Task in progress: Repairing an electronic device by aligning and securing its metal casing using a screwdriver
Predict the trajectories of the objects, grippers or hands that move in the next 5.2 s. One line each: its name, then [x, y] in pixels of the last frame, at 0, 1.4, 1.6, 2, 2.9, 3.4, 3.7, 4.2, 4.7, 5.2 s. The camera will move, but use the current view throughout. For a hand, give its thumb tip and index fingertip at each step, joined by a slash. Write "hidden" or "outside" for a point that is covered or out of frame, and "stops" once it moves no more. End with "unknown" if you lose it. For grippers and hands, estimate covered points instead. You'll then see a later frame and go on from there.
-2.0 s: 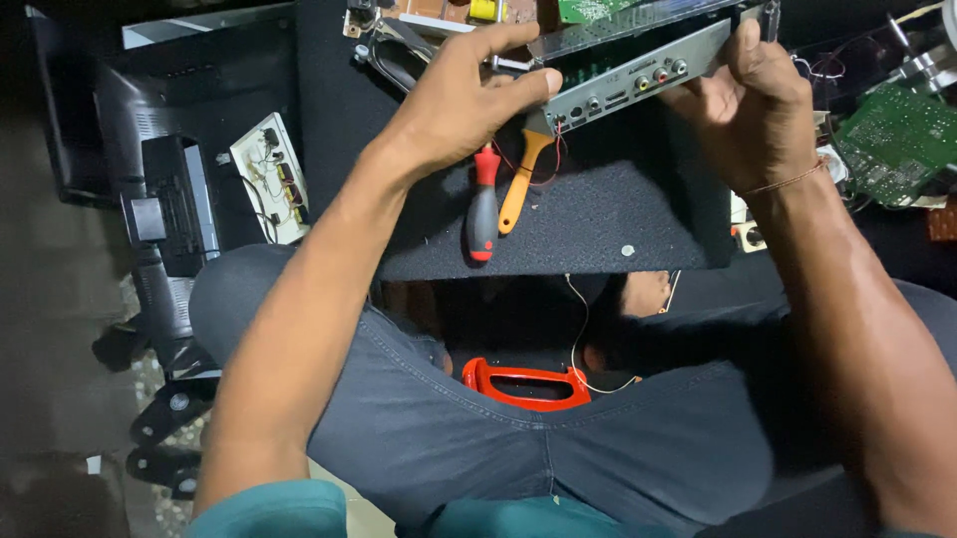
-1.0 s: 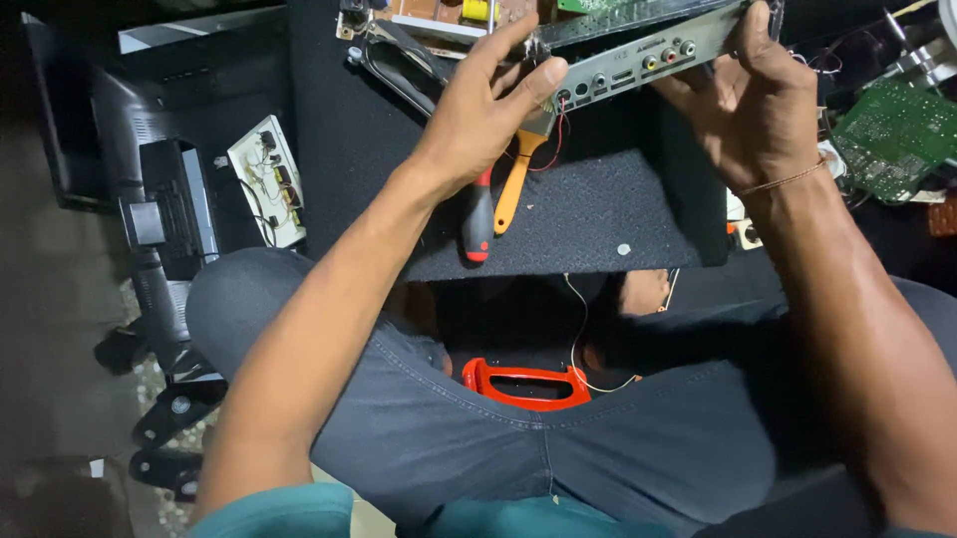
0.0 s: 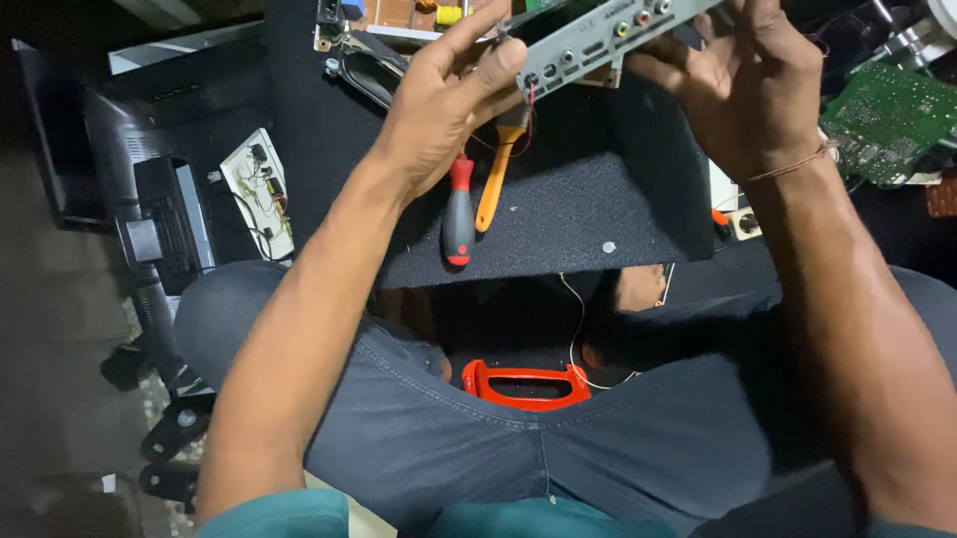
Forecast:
black metal set-top box: [621, 27] [623, 39] [622, 38] [624, 39] [631, 47] [641, 54] [640, 56] [645, 72] [640, 73] [609, 71]
left hand: [513, 56]/[513, 3] [516, 56]/outside [527, 74]/[521, 9] [543, 89]/[538, 9] [548, 118]/[516, 2] [566, 146]/outside [508, 47]/outside [521, 65]/[534, 5] [537, 80]/outside [495, 49]/[514, 15]
right hand: outside outside [661, 35]/[675, 12] outside outside [723, 41]/[697, 16] [725, 43]/outside [731, 21]/[707, 11] [738, 13]/outside outside

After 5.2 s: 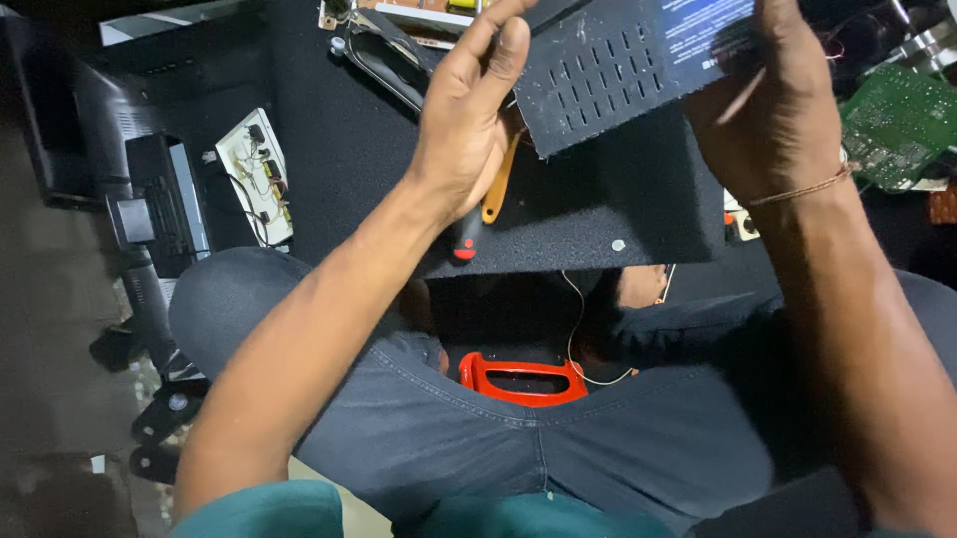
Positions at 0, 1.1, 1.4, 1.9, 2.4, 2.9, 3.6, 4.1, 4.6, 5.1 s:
black metal set-top box: [636, 63] [624, 54] [621, 51] [614, 59] [622, 59] [619, 56] [623, 56] [624, 56] [630, 59] [632, 59]
left hand: [516, 34]/outside [517, 37]/outside [511, 36]/outside [512, 42]/outside [524, 44]/[537, 0] [520, 37]/outside [533, 43]/[557, 3] [538, 42]/[560, 1] [547, 52]/[563, 5] [548, 54]/[560, 7]
right hand: outside [625, 92]/[646, 104] [625, 95]/[652, 82] [622, 106]/[650, 94] [626, 103]/[656, 91] [623, 102]/[656, 90] [642, 87]/[677, 77] [645, 88]/[679, 79] [651, 87]/[679, 81] [653, 88]/[682, 79]

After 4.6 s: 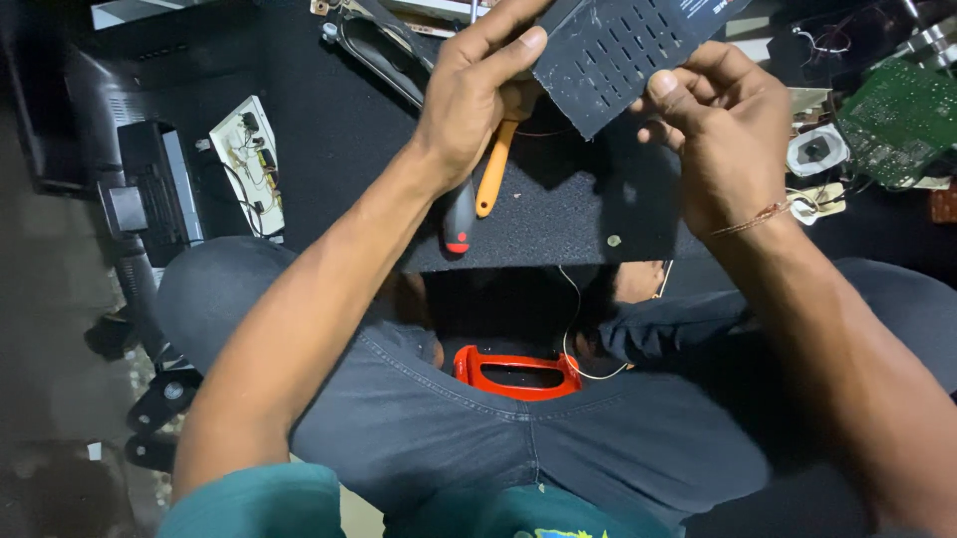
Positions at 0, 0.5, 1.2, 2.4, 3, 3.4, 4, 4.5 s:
left hand: [542, 40]/outside [543, 42]/outside [537, 39]/outside [554, 46]/outside [556, 58]/outside [555, 65]/outside [549, 61]/outside [567, 111]/outside
right hand: [649, 78]/[678, 72] [652, 79]/[681, 70] [645, 80]/[672, 75] [656, 51]/[703, 26] [693, 5]/[730, 29] [700, 9]/[722, 35] [722, 1]/[719, 31] outside/[702, 71]

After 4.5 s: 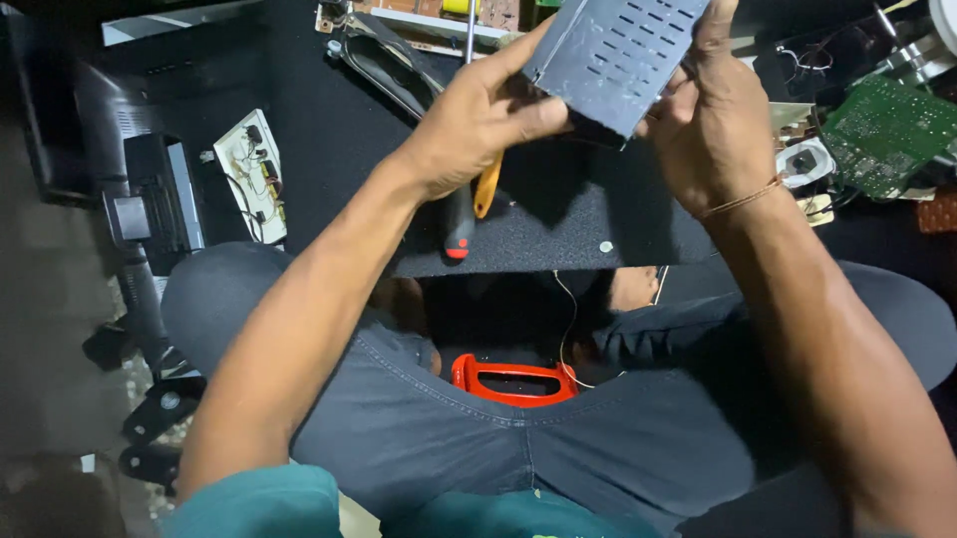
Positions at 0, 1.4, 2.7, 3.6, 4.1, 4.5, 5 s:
black metal set-top box: [621, 57] [626, 69] [616, 57] [539, 85] [532, 85] [555, 99] [563, 119]
left hand: [559, 120]/[561, 14] [577, 119]/[552, 32] [533, 78]/[542, 22] [492, 21]/[456, 82] [501, 22]/[500, 4] [546, 57]/[535, 8] [563, 85]/[554, 44]
right hand: [727, 8]/[684, 83] [700, 27]/[654, 45] [676, 3]/outside [555, 102]/[547, 25] [543, 93]/outside [590, 32]/outside [592, 36]/[578, 33]

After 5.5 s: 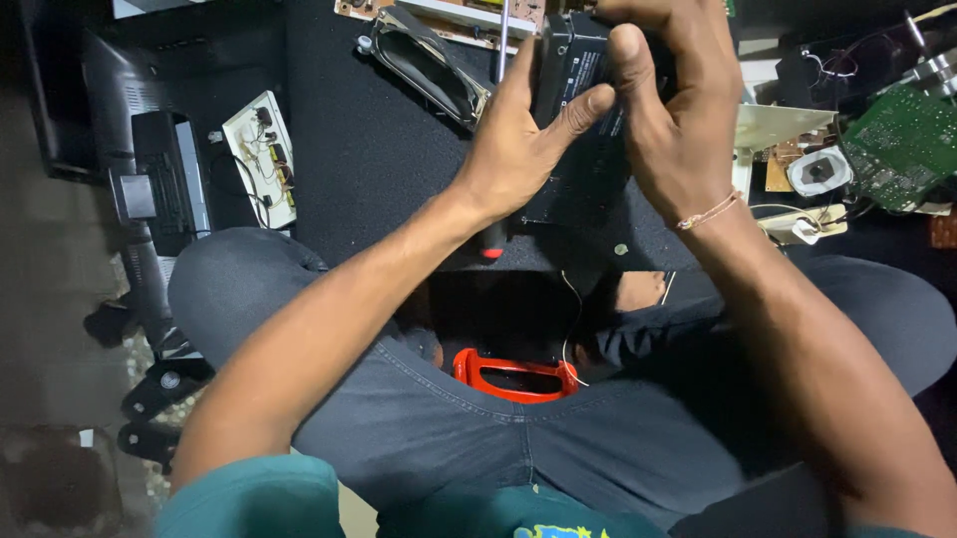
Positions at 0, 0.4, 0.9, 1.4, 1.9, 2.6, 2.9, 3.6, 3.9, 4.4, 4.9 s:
black metal set-top box: [591, 117] [595, 115] [591, 120] [587, 119] [582, 118] [599, 122] [603, 100] [616, 82] [627, 49] [628, 73] [625, 79]
left hand: [605, 93]/[586, 41] [608, 101]/[592, 35] [616, 113]/[580, 11] [619, 120]/[557, 8] [612, 111]/[563, 22] [616, 123]/[573, 52] [618, 116]/[576, 53] [600, 101]/[608, 17] [598, 95]/[598, 2] [620, 137]/[607, 52] [584, 141]/[592, 56]
right hand: [625, 31]/[607, 14] [627, 18]/[605, 12] [638, 2]/[608, 14] outside/[601, 16] [629, 0]/[597, 20] [590, 54]/[614, 45] [596, 58]/[626, 27] [610, 50]/[611, 23] [619, 45]/outside [672, 3]/[660, 34] outside/[651, 22]

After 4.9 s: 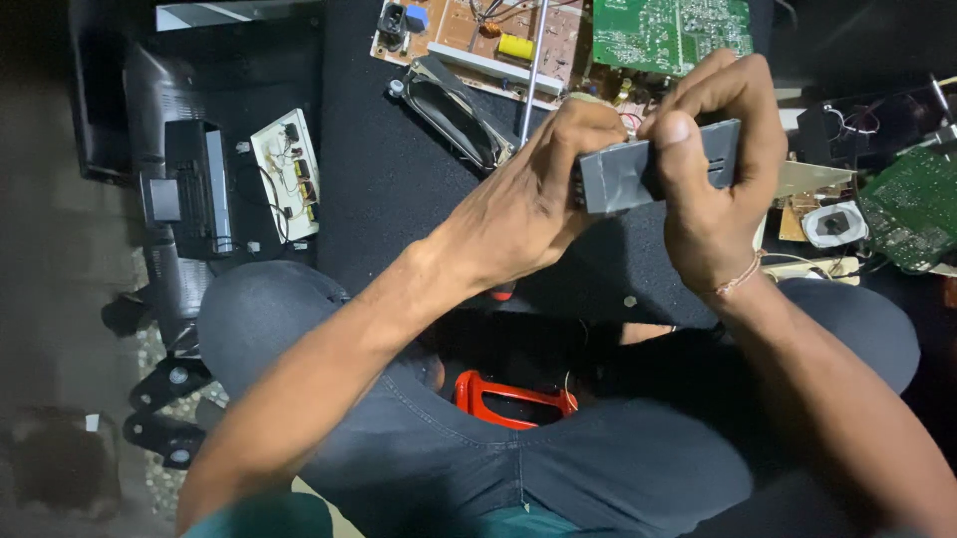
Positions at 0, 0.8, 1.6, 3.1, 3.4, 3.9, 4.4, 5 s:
black metal set-top box: [646, 167] [630, 187] [624, 180] [585, 178] [565, 154] [566, 154] [570, 135] [582, 100]
left hand: [603, 208]/[616, 141] [627, 171]/[610, 95] [545, 122]/[558, 84] [558, 93]/[590, 138] [513, 71]/[563, 113] [506, 68]/[560, 112] [529, 81]/[551, 103] [478, 15]/[527, 55]
right hand: [674, 113]/[675, 123] [673, 102]/[670, 83] [680, 73]/[680, 82] [612, 71]/[614, 98] [605, 101]/[580, 111] [617, 103]/[596, 101] [662, 70]/[618, 106] [596, 156]/[594, 81]

